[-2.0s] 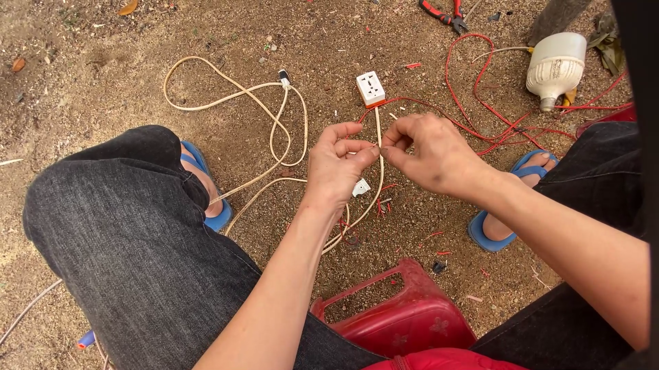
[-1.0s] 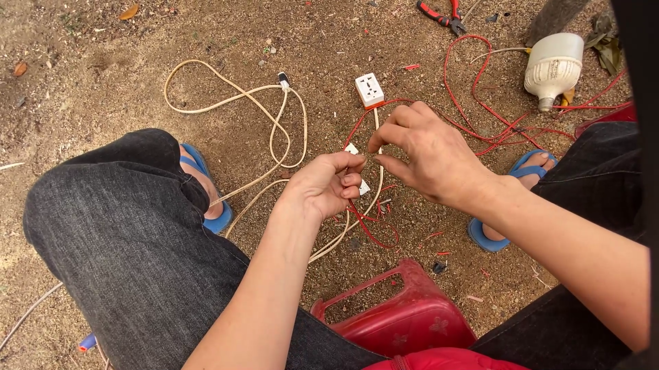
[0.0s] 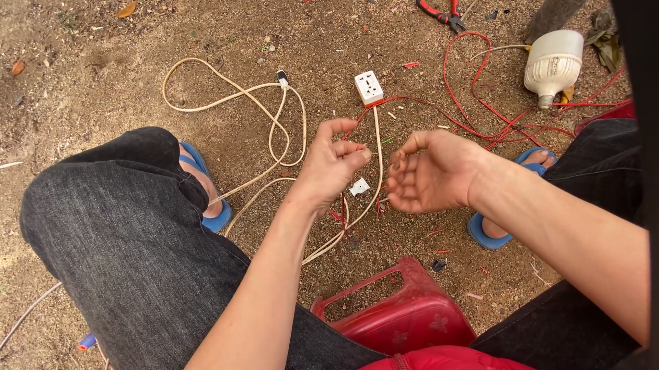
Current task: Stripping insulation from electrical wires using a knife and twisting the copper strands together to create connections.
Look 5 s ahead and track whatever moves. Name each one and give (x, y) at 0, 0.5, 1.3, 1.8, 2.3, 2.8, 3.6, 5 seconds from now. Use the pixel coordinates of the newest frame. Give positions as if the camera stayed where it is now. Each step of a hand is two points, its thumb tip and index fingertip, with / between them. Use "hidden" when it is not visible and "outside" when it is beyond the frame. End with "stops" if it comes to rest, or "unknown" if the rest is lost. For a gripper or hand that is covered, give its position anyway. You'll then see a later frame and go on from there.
red electrical wire: (343, 211) (358, 217) (340, 209) (347, 206) (361, 197) (380, 190) (378, 190) (383, 187)
left hand: (366, 157)/(353, 123) (366, 168)/(364, 158) (368, 155)/(352, 121) (362, 164)/(349, 155) (371, 155)/(353, 138) (384, 146)/(361, 135) (379, 146)/(355, 139) (380, 145)/(364, 137)
right hand: (404, 153)/(402, 157) (381, 162)/(383, 156) (398, 154)/(395, 162) (379, 159)/(383, 156) (383, 143)/(388, 150) (386, 136)/(386, 136) (385, 133)/(381, 135) (390, 127)/(388, 131)

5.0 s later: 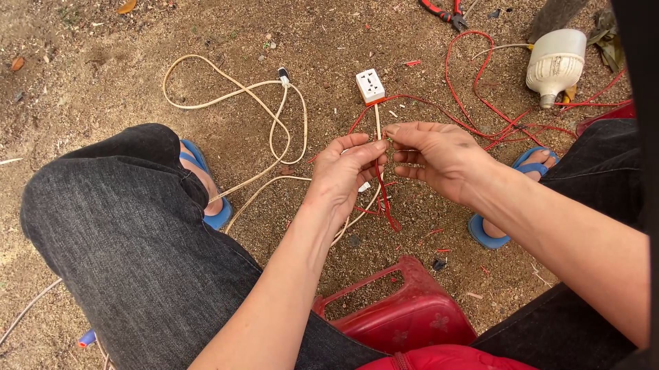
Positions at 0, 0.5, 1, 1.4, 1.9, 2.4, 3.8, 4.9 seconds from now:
red electrical wire: (383, 188) (383, 192) (377, 191) (378, 192) (374, 190) (369, 194) (372, 209) (377, 217)
left hand: (380, 145)/(363, 137) (378, 146)/(375, 141) (378, 143)/(369, 136) (379, 143)/(371, 136) (376, 139)/(375, 133) (382, 150)/(378, 145) (382, 154)/(383, 145) (388, 170)/(387, 162)
right hand: (390, 127)/(388, 132) (387, 126)/(382, 137) (392, 119)/(381, 134) (389, 128)/(382, 136) (391, 125)/(383, 133) (387, 131)/(387, 140) (398, 144)/(395, 148) (397, 155)/(397, 157)

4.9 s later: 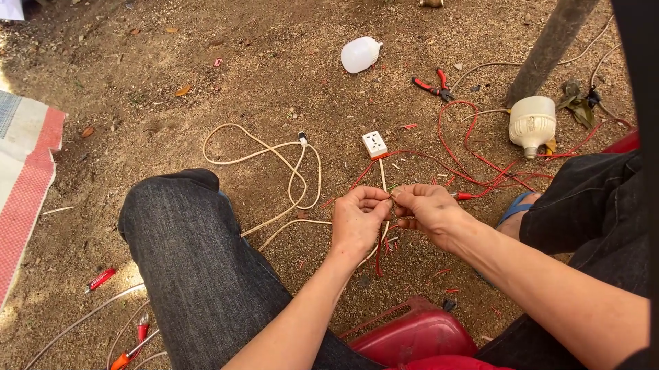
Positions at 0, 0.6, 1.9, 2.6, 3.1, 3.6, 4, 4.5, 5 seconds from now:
red electrical wire: (379, 247) (396, 241) (405, 240) (412, 248) (412, 248) (414, 246) (417, 230) (419, 222) (415, 218)
left hand: (386, 205)/(386, 198) (377, 188)/(371, 188) (378, 191)/(374, 192) (373, 203)/(368, 203) (379, 205)/(375, 205) (379, 195)/(374, 205) (337, 197)/(337, 193) (316, 203)/(318, 200) (338, 191)/(340, 189)
right hand: (394, 193)/(395, 196) (380, 207)/(377, 212) (393, 204)/(393, 204) (385, 219)/(385, 217) (389, 223)/(390, 223) (400, 214)/(401, 215) (415, 199)/(415, 201) (412, 199)/(413, 203) (409, 198)/(407, 202)

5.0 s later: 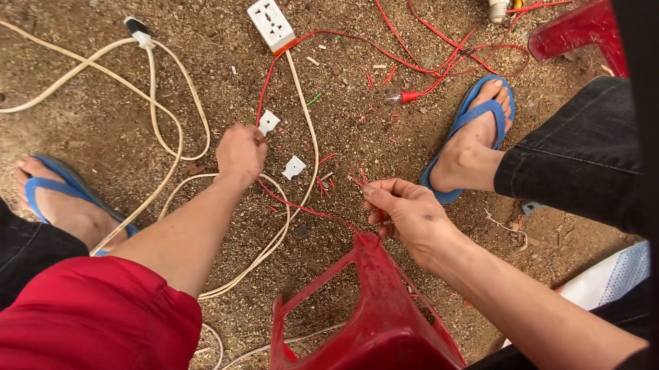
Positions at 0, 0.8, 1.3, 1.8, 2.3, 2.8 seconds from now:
red electrical wire: (381, 224) (375, 219) (379, 232) (352, 226) (347, 229) (363, 223)
small brass plug pin: hidden hidden hidden (239, 131) (255, 135) (274, 136)
left hand: (259, 149)/(261, 144) (262, 144)/(261, 140) (192, 95)/(192, 88) (235, 146)/(238, 103) (253, 153)/(255, 118) (268, 159)/(269, 127)
right hand: (369, 192)/(366, 194) (362, 189)/(360, 192) (362, 187)/(361, 187) (325, 154)/(322, 148) (313, 163)/(316, 155) (313, 154)/(322, 146)

